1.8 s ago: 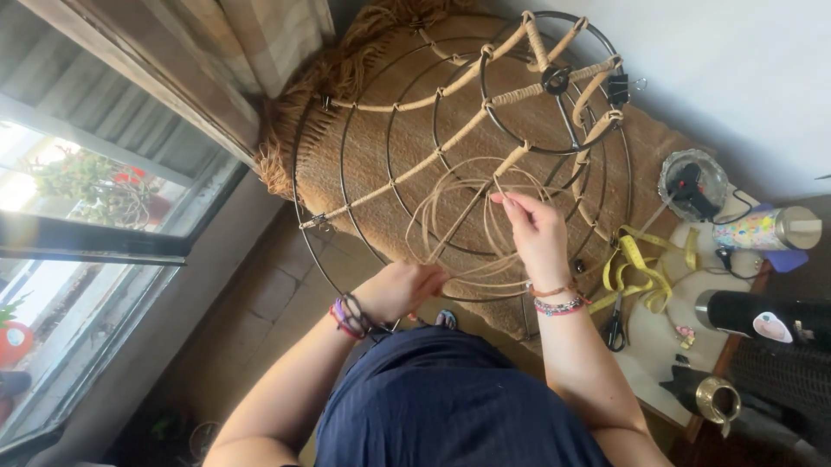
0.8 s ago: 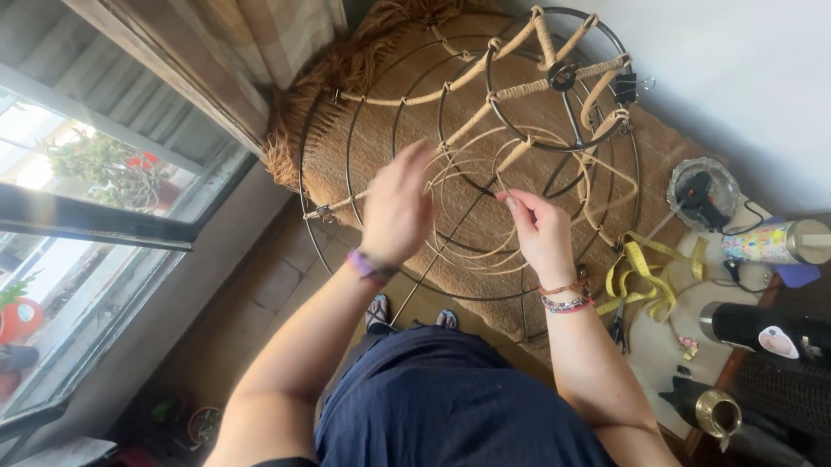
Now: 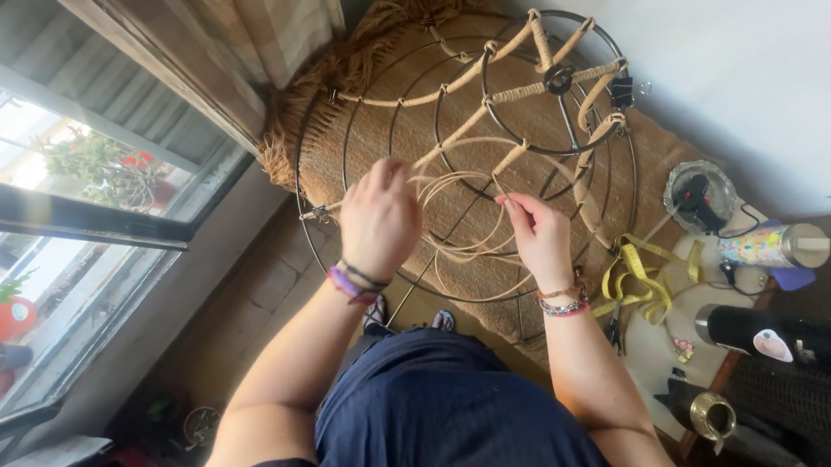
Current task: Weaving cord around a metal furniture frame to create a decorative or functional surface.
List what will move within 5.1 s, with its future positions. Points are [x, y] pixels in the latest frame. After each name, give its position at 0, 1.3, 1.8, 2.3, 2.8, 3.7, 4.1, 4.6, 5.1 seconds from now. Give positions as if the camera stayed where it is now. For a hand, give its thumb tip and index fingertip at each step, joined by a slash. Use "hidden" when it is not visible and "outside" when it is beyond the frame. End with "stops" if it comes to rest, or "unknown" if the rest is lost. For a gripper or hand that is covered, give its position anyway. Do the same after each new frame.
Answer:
long tan weaving cord: [478, 214] [485, 224] [463, 214] [463, 240] [489, 216] [504, 225] [478, 208] [481, 222] [471, 217]
left hand: [405, 194]/[411, 170] [499, 178]/[508, 150] [464, 329]/[454, 317] [476, 189]/[496, 158] [418, 209]/[396, 151] [475, 181]/[483, 169] [410, 193]/[409, 136] [477, 182]/[485, 179] [422, 210]/[405, 162]
right hand: [510, 204]/[500, 203] [517, 160]/[553, 178] [511, 207]/[490, 196] [508, 206]/[494, 195] [513, 208]/[493, 195] [512, 210]/[496, 202] [515, 210]/[508, 202] [528, 185]/[550, 182] [527, 187]/[546, 185]

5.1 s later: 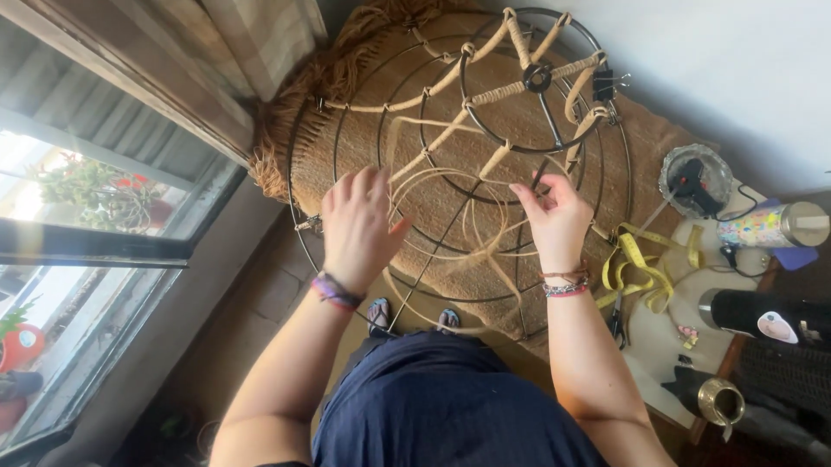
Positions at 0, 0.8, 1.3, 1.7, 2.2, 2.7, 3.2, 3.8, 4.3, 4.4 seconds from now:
long tan weaving cord: [461, 221] [451, 207] [440, 224] [459, 227] [464, 227] [433, 200] [467, 238] [492, 230] [461, 229] [446, 215]
left hand: [410, 217]/[389, 170] [472, 268]/[470, 265] [376, 264]/[373, 279] [464, 188]/[472, 180] [423, 223]/[408, 192] [326, 203]/[334, 209] [477, 189]/[478, 183] [489, 187]/[503, 165] [444, 229]/[450, 223] [463, 288]/[459, 285]
right hand: [515, 187]/[534, 183] [506, 224]/[503, 210] [495, 214]/[484, 206] [504, 213]/[495, 209] [507, 219]/[495, 211] [507, 225]/[491, 218] [511, 224]/[496, 216] [517, 180]/[542, 180] [513, 204]/[520, 200] [484, 226]/[470, 209]

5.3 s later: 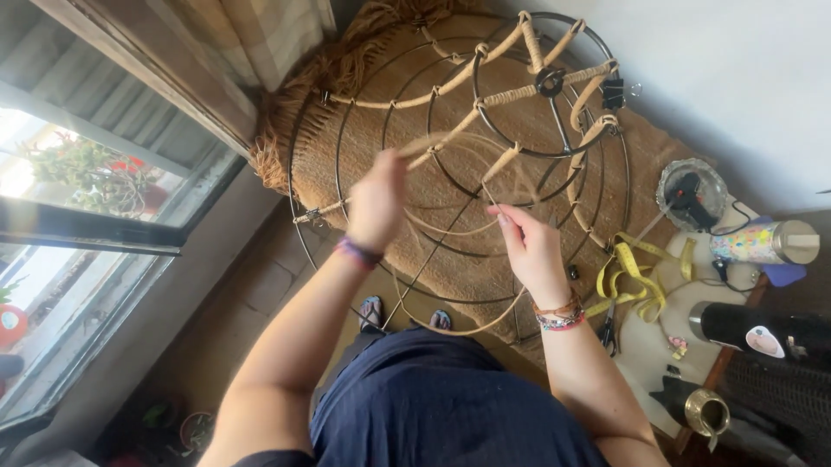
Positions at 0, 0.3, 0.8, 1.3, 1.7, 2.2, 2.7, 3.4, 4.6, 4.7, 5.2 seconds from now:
long tan weaving cord: [465, 223] [466, 232] [456, 241] [464, 245] [455, 243] [437, 226] [455, 234] [457, 224] [459, 259] [463, 257] [467, 244]
left hand: [402, 168]/[409, 173] [399, 220]/[358, 164] [395, 182]/[412, 176] [458, 181]/[478, 171] [402, 181]/[419, 147] [373, 179]/[377, 169] [481, 189]/[494, 163] [473, 322]/[450, 311] [453, 187]/[474, 158] [474, 179]/[482, 178] [476, 192]/[502, 151]
right hand: [503, 218]/[490, 213] [505, 218]/[491, 214] [505, 218]/[493, 215] [507, 218]/[496, 214] [505, 221]/[496, 221] [508, 221]/[506, 225] [515, 170]/[539, 183] [492, 221]/[474, 212] [508, 219]/[499, 213] [508, 217]/[501, 211] [518, 194]/[555, 185]

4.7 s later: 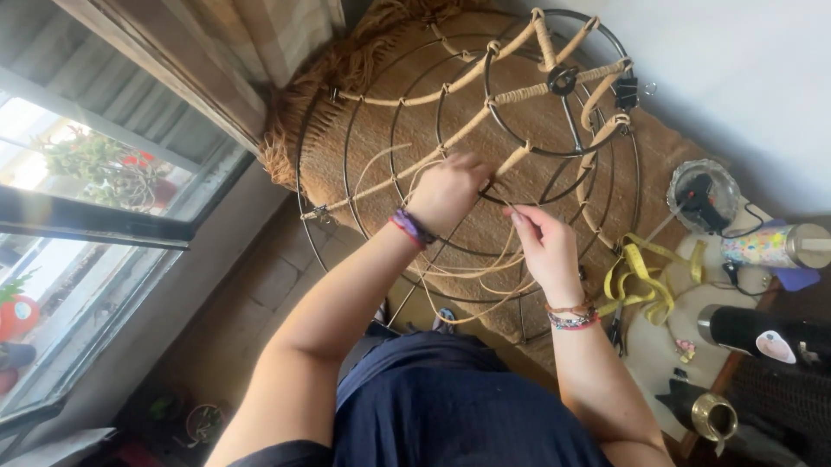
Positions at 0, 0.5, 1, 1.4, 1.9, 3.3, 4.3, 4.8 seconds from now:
long tan weaving cord: [470, 257] [474, 244] [468, 237] [473, 233] [481, 226] [493, 248] [489, 218] [495, 236]
left hand: [483, 179]/[491, 178] [485, 192]/[511, 151] [475, 183]/[470, 178] [469, 299]/[460, 295] [498, 332]/[471, 320] [504, 196]/[514, 179] [449, 310]/[439, 302] [479, 185]/[492, 155]
right hand: [516, 217]/[509, 211] [526, 195]/[564, 185] [524, 194]/[560, 179] [490, 226]/[479, 211] [497, 237]/[484, 220] [523, 187]/[555, 197] [514, 219]/[498, 215] [535, 228]/[541, 201]

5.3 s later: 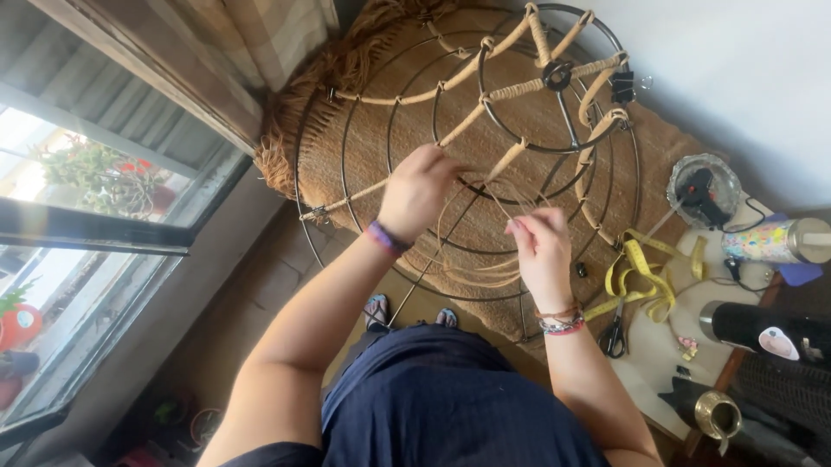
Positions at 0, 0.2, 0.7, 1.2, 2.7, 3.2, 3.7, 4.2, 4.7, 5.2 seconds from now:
long tan weaving cord: [483, 233] [479, 218] [493, 243] [485, 223] [458, 219] [466, 217] [483, 237] [471, 225] [462, 220] [510, 226]
left hand: [453, 174]/[455, 173] [380, 229]/[389, 243] [472, 171]/[484, 164] [455, 197]/[462, 170] [482, 307]/[468, 302] [370, 258]/[371, 257] [461, 190]/[467, 181] [399, 207]/[400, 165] [397, 230]/[411, 241] [483, 187]/[489, 177]
right hand: [512, 223]/[511, 230] [514, 222]/[513, 232] [509, 243]/[507, 243] [521, 232]/[514, 241] [536, 238]/[516, 223] [505, 220]/[490, 214] [502, 223]/[490, 217] [507, 227]/[488, 212] [507, 230]/[508, 209] [536, 222]/[566, 191]

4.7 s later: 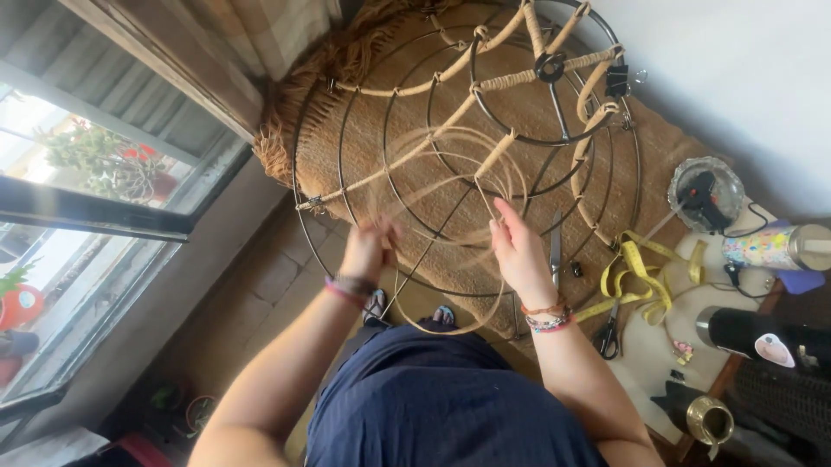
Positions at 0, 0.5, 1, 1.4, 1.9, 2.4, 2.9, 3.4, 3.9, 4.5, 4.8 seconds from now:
long tan weaving cord: [452, 214] [499, 221] [487, 213] [458, 181] [471, 247] [443, 238] [460, 242] [466, 238] [421, 210] [423, 196] [420, 204]
left hand: [387, 222]/[400, 233] [472, 181]/[479, 171] [417, 206]/[391, 143] [375, 170]/[377, 163] [452, 172]/[474, 156] [462, 192]/[473, 164] [468, 174]/[507, 161] [453, 172]/[441, 171] [458, 234]/[449, 229] [441, 232]/[425, 234] [337, 217]/[343, 215]
right hand: [495, 225]/[498, 205] [524, 218]/[555, 187] [515, 227]/[545, 194] [508, 227]/[497, 221] [510, 231]/[497, 225] [519, 232]/[494, 205] [526, 191]/[498, 172] [522, 215]/[506, 192] [478, 215]/[466, 198] [473, 203]/[467, 194] [480, 211]/[470, 206]

